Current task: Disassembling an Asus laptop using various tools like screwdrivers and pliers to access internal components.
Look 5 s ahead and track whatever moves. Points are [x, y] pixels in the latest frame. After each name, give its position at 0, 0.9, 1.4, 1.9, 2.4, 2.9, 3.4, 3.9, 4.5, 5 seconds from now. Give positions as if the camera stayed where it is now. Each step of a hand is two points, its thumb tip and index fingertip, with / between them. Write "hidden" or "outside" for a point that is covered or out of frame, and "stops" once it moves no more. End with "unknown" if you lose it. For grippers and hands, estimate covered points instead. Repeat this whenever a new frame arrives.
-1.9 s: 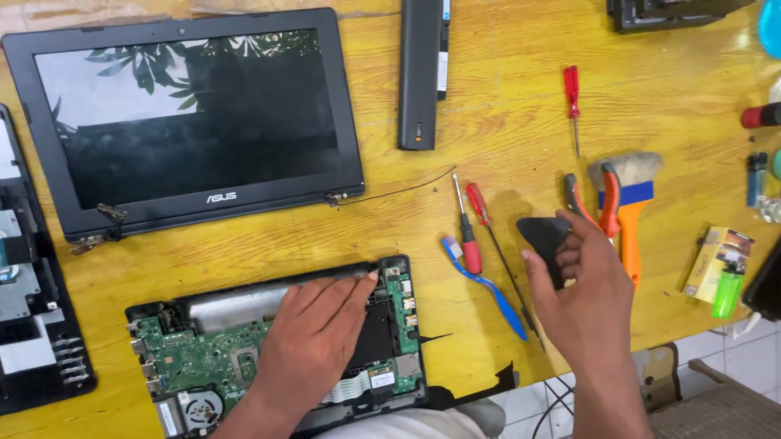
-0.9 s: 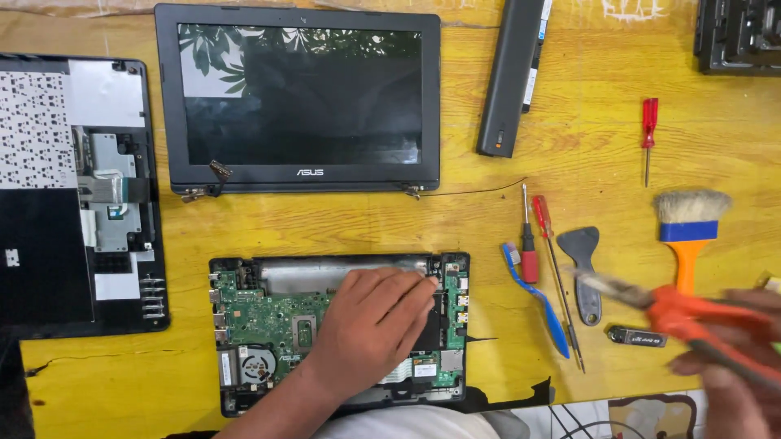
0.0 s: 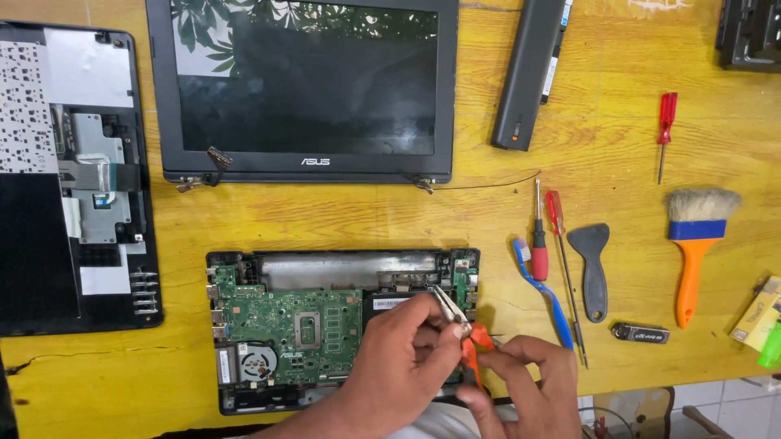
orange-handled needle-nose pliers: [470, 334] [473, 341] [477, 346] [484, 325] [482, 315] [482, 314] [482, 314] [487, 312] [516, 401] [517, 400]
left hand: [459, 330]/[445, 338] [463, 332]/[444, 346] [468, 336]/[449, 348] [402, 337]/[409, 330] [403, 335]/[411, 330] [401, 340]/[410, 333] [401, 343]/[410, 335] [404, 339]/[413, 331] [440, 374]/[463, 355] [457, 366]/[471, 358]
right hand: [464, 394]/[480, 352] [470, 371]/[481, 373] [478, 377]/[476, 360] [479, 355]/[485, 343] [474, 339]/[490, 347] [469, 343]/[498, 360] [476, 337]/[507, 314] [478, 334]/[507, 303] [498, 420]/[544, 385] [495, 408]/[547, 391]

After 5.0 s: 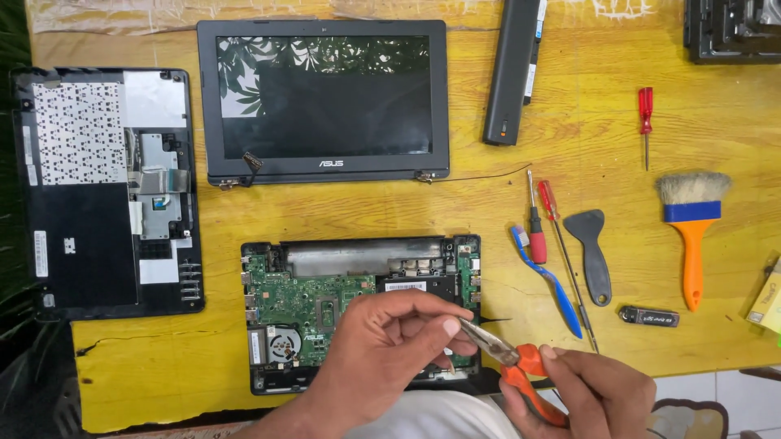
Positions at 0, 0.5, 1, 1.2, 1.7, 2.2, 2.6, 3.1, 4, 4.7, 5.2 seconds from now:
orange-handled needle-nose pliers: [520, 362] [515, 355] [493, 299] [485, 291] [484, 290] [484, 290] [485, 291] [485, 290] [498, 300] [492, 292] [491, 292]
left hand: [458, 322]/[471, 318] [452, 322]/[462, 318] [426, 297]/[433, 276] [435, 302]/[442, 280] [432, 298]/[440, 275] [433, 278]/[438, 243] [430, 273]/[444, 248] [438, 271]/[445, 245] [436, 274]/[447, 248] stops
right hand: [502, 376]/[546, 352] [498, 362]/[537, 351] [488, 318]/[511, 290] [481, 310]/[500, 286] [479, 310]/[500, 289] [479, 311]/[501, 284] [479, 311]/[502, 284] [480, 309]/[503, 282] [494, 320]/[515, 293] [487, 311]/[511, 287] [487, 310]/[510, 288]

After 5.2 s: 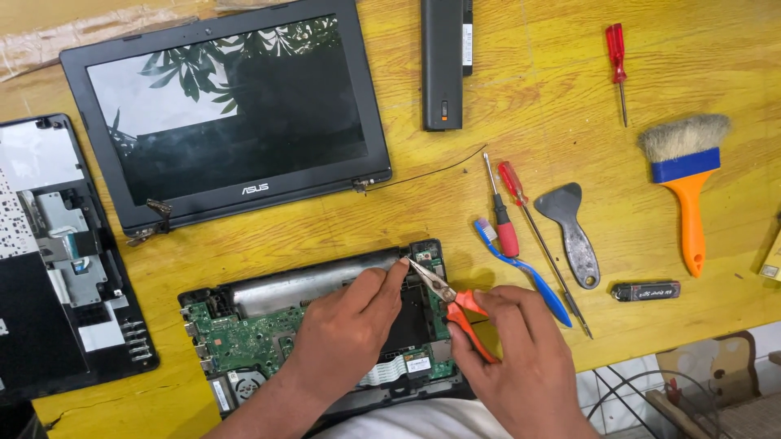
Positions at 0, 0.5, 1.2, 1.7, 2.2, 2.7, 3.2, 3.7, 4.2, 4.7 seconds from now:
orange-handled needle-nose pliers: [458, 304] [457, 304] [463, 296] [458, 296] [461, 296] [459, 302] [467, 303] [462, 308] [499, 313] [501, 316]
left hand: [399, 292]/[405, 264] [400, 292]/[402, 262] [394, 293]/[402, 268] [397, 295]/[401, 271] [392, 293]/[398, 272] [392, 295]/[399, 270] [397, 294]/[399, 270] [384, 305]/[388, 285] [378, 345]/[386, 328] [308, 395]/[318, 379]
right hand: [456, 324]/[477, 298] [455, 322]/[476, 300] [462, 319]/[480, 292] [456, 317]/[474, 289] [459, 318]/[478, 291] [458, 322]/[473, 299] [466, 327]/[481, 298] [461, 330]/[477, 302] [490, 333]/[516, 306] [610, 317]/[601, 301]

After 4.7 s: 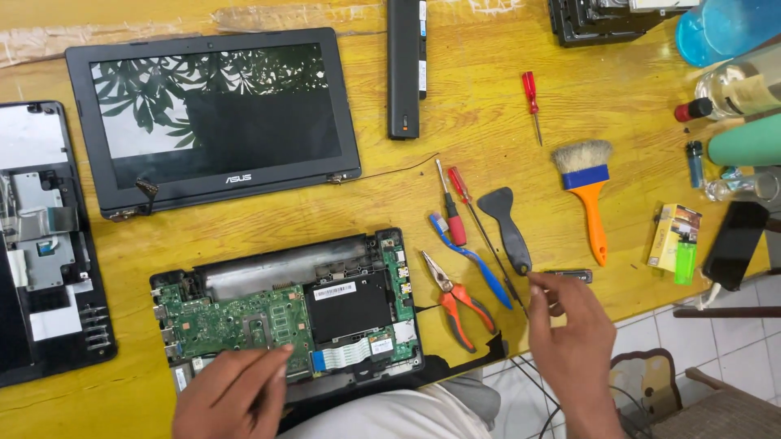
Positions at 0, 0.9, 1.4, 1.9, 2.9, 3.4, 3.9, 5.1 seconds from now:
long red-handled screwdriver: [484, 235] [383, 180] [354, 175] [373, 157] [421, 185] [419, 189] [417, 193] [403, 370]
left hand: [280, 364]/[291, 348] [159, 370]/[161, 347] [165, 367]/[167, 343] [167, 368]/[166, 343] stops
right hand: [538, 290]/[531, 278] [385, 236]/[392, 237] [362, 212]/[366, 210] [384, 210]/[380, 208] [383, 224]/[387, 222] [384, 223]/[383, 216] [382, 224]/[385, 220] [378, 322]/[378, 323]

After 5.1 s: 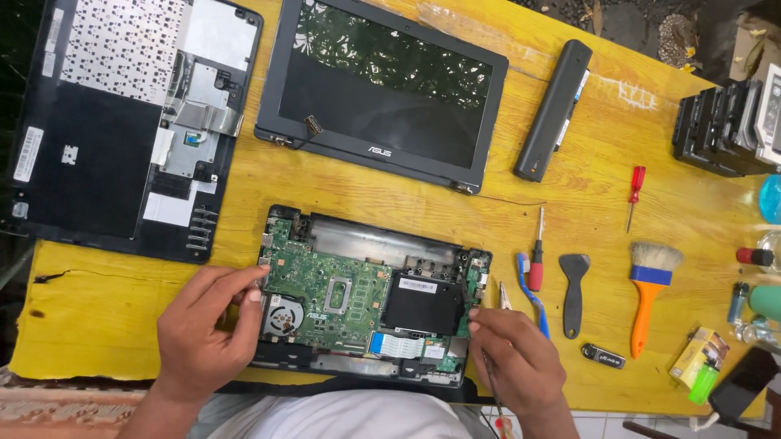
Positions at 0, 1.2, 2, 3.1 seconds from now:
long red-handled screwdriver: [493, 384] [563, 367] [648, 327] [715, 348]
laptop base with green motherboard: [369, 298] [370, 304] [398, 342] [403, 279]
left hand: [255, 294]/[263, 272] [253, 322]/[247, 286] [276, 365]/[290, 324] [298, 305]/[286, 275]
right hand: [472, 331]/[473, 332] [513, 313]/[507, 313] [580, 291]/[581, 293] [666, 316]/[676, 317]

